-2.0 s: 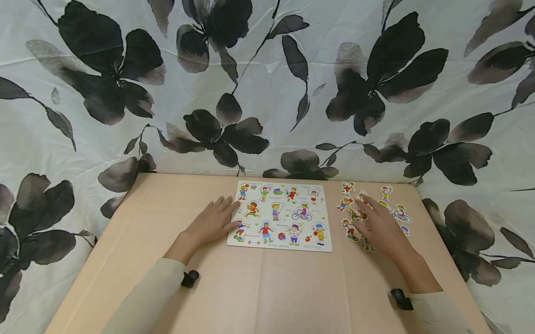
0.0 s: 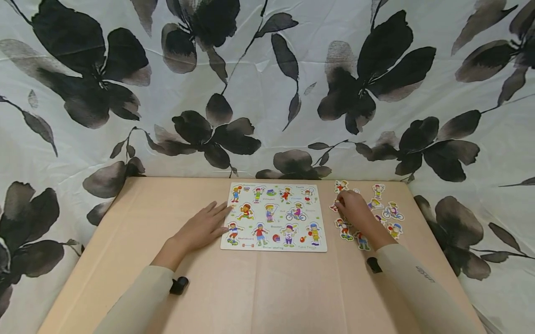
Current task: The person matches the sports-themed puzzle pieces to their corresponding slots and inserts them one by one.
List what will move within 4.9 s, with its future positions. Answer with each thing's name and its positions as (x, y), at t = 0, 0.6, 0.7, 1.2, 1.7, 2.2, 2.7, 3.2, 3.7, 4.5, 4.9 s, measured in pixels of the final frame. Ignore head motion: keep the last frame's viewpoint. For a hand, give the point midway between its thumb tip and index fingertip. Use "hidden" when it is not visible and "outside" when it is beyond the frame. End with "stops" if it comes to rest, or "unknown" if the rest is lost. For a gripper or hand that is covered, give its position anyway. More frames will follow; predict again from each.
basketball player puzzle piece: (337, 204) (321, 199) (315, 199) (280, 197) (252, 195) (239, 195) stops
right hand: (337, 204) (322, 196) (316, 195) (278, 192) (250, 192) (236, 194) (232, 194) (233, 193) (247, 189) (312, 189) (350, 192)

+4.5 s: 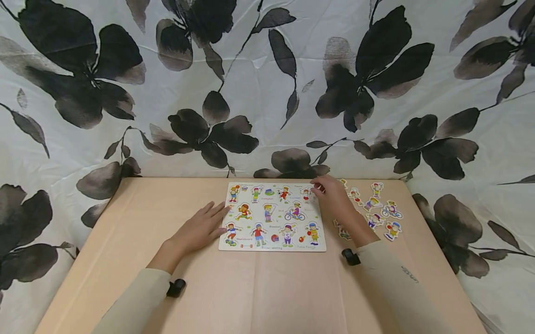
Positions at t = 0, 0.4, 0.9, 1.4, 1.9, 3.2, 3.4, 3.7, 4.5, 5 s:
green-shirted badminton player puzzle piece: (377, 189) (377, 189) (377, 189) (376, 188) (376, 191) (302, 187) (285, 188) (268, 190) (255, 195) (255, 195)
right hand: (310, 187) (348, 188) (374, 188) (377, 189) (379, 190) (299, 185) (283, 186) (266, 188) (252, 195) (252, 195)

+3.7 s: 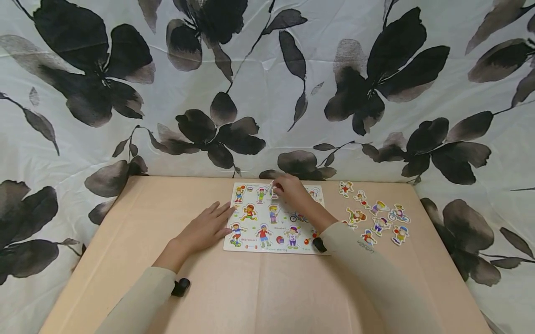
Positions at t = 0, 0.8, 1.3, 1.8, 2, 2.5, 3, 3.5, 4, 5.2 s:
green-shirted badminton player puzzle piece: (274, 190) (261, 196) stops
red-shirted soccer player puzzle piece: (346, 188) (346, 188) (346, 188) (346, 188) (346, 188) (346, 188) (346, 188) (345, 190) (346, 191) (324, 197)
right hand: (271, 189) (258, 195) (258, 195) (257, 197) (256, 196) (275, 193) (315, 188) (347, 187) (347, 189) (326, 193)

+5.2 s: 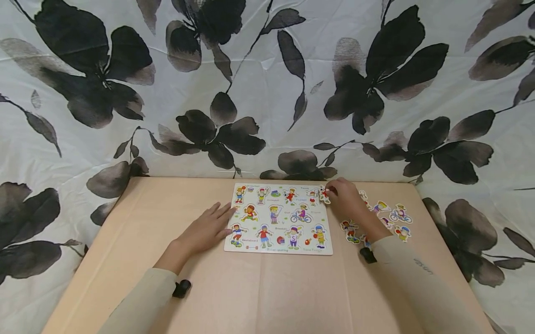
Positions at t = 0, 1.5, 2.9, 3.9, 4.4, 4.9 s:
red-shirted soccer player puzzle piece: (324, 195) (290, 196) (291, 192) stops
table tennis player puzzle piece: (362, 197) (362, 197) hidden (359, 192) (346, 193) (324, 194)
right hand: (326, 191) (287, 194) (350, 187) (361, 194) (348, 192) (324, 192)

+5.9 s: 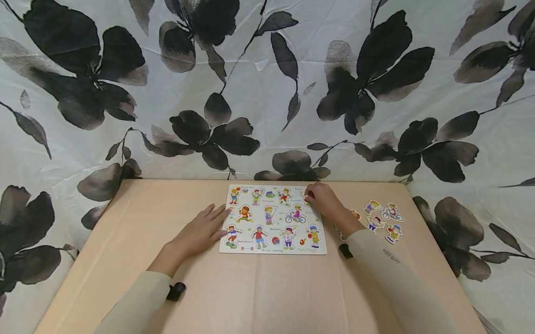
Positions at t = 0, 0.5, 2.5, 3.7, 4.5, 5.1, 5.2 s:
orange and yellow runner puzzle piece: (354, 215) hidden (341, 205) (275, 207) (247, 210) stops
right hand: (304, 198) (312, 191) (343, 204) (272, 205) (245, 209) stops

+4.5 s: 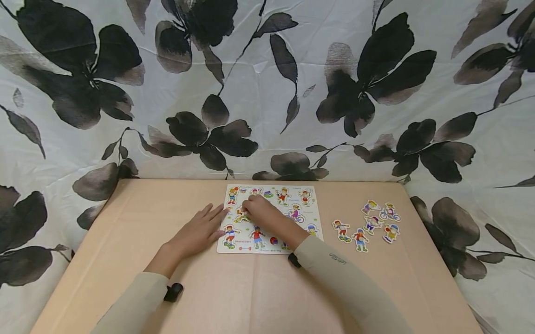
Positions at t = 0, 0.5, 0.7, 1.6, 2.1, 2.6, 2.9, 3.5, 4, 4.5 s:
purple and yellow athlete puzzle piece: (371, 207) (371, 207) (371, 207) (371, 207) (371, 207) (369, 206) (369, 206) (367, 207) (347, 203) (320, 205)
right hand: (242, 213) (237, 213) (238, 213) (277, 209) (319, 202) (362, 203) (369, 205) (367, 205) (350, 201) (319, 203)

